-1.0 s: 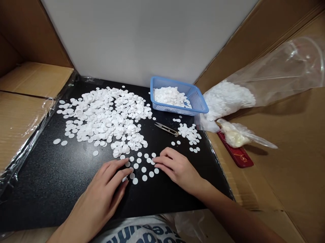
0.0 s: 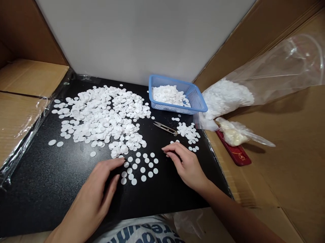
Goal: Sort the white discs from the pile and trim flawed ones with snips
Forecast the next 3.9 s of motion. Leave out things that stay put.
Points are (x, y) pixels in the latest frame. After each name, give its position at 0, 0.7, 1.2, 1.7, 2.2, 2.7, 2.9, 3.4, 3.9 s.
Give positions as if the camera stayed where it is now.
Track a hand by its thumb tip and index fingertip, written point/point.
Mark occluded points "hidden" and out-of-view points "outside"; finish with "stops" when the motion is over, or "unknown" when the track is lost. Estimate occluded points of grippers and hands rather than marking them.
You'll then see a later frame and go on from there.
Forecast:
white disc: (144, 178) (144, 178) (141, 193) (143, 199) stops
white disc: (134, 182) (134, 182) (136, 194) (137, 200) stops
left hand: (117, 176)/(125, 163) (110, 178)/(113, 181) (112, 200)/(127, 198) (109, 178)/(113, 175) (116, 166)/(119, 166) (116, 164)/(116, 163) (115, 162)/(117, 162) (126, 170)/(127, 172) (116, 168)/(119, 167)
right hand: (170, 151)/(162, 153) (150, 166)/(131, 155) (145, 187)/(124, 178) (154, 188)/(138, 177) (126, 158)/(121, 158) (137, 162)/(132, 160) (143, 158)/(140, 159) (144, 162)/(143, 160) (142, 166)/(141, 169)

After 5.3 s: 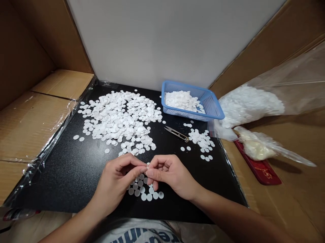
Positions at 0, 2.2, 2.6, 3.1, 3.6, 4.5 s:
white disc: (148, 166) (157, 173) hidden hidden hidden hidden
left hand: (147, 166)/(146, 173) outside (123, 164)/(125, 165) (127, 163)/(125, 169) (128, 165)/(129, 170) (121, 166)/(129, 166)
right hand: (144, 175)/(149, 176) (158, 170)/(167, 174) (146, 169)/(139, 172) (141, 155)/(140, 157) (141, 162)/(144, 167) (142, 167)/(139, 169)

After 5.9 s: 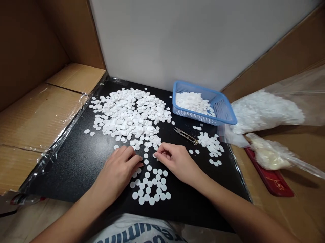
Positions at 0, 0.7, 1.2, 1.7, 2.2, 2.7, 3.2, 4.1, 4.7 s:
left hand: (140, 162)/(141, 162) (146, 159)/(144, 163) (148, 159)/(145, 163) (147, 159)/(147, 162) (139, 154)/(141, 158) (120, 155)/(125, 155) (129, 159)/(131, 162) (119, 158)/(121, 161) (129, 160)/(127, 164)
right hand: (155, 152)/(159, 159) (154, 158)/(158, 160) (157, 161)/(159, 165) (161, 155)/(157, 156) (160, 153)/(157, 156) (155, 156)/(143, 154) (151, 159)/(142, 158) (131, 159)/(131, 157) (143, 156)/(143, 160)

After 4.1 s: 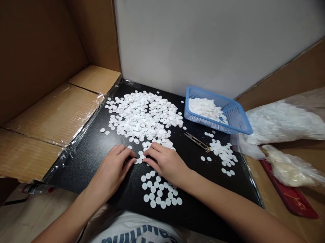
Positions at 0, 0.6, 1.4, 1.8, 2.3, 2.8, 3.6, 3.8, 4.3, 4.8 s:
white disc: hidden hidden hidden hidden hidden hidden hidden hidden (160, 160) (166, 166)
left hand: (133, 157)/(135, 160) (142, 159)/(140, 163) (143, 156)/(142, 160) (134, 151)/(138, 152) (139, 160)/(141, 161) (141, 165)/(143, 168) (135, 153)/(135, 157) (140, 156)/(141, 160) (141, 163)/(140, 168) (165, 165)/(166, 166)
right hand: (144, 158)/(144, 157) (157, 157)/(155, 160) (167, 156)/(168, 160) (157, 159)/(151, 160) (160, 155)/(156, 159) (158, 163)/(158, 168) (156, 161)/(153, 160) (159, 158)/(151, 155) (163, 160)/(165, 163) (167, 168)/(164, 167)

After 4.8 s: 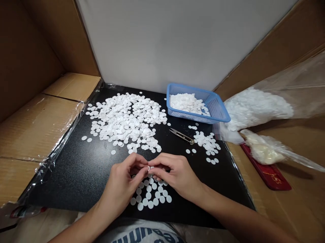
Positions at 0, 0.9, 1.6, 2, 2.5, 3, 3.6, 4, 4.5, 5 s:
left hand: (147, 167)/(148, 168) (134, 166)/(140, 167) (128, 163)/(134, 160) (132, 165)/(143, 161) (139, 159)/(144, 161) (117, 157)/(123, 156) (127, 169)/(139, 169) (134, 154)/(136, 157) (149, 158)/(147, 161) (148, 152)/(146, 156)
right hand: (149, 169)/(147, 170) (156, 162)/(152, 161) (149, 165)/(145, 165) (150, 164)/(150, 168) (162, 157)/(159, 159) (159, 162)/(142, 157) (153, 159)/(143, 155) (147, 157)/(145, 160) (161, 154)/(156, 156) (155, 161)/(155, 164)

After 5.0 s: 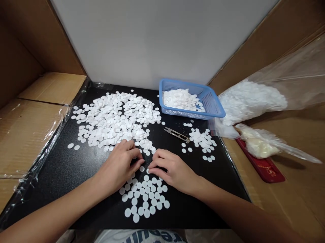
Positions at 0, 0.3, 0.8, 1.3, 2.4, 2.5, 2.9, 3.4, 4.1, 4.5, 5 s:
left hand: (142, 157)/(140, 161) (139, 159)/(139, 163) (138, 150)/(136, 152) (141, 160)/(140, 163) (131, 154)/(135, 158) (132, 156)/(134, 162) (133, 150)/(136, 152) (138, 151)/(136, 154) (115, 131)/(119, 132) (118, 142)/(120, 146) (125, 157)/(123, 158)
right hand: (150, 166)/(150, 170) (148, 156)/(148, 155) (145, 153)/(148, 157) (154, 163)/(154, 168) (152, 162)/(141, 158) (151, 164)/(139, 163) (148, 156)/(139, 153) (148, 159)/(146, 163) (132, 166)/(133, 168) (163, 138)/(167, 142) (155, 149)/(154, 150)

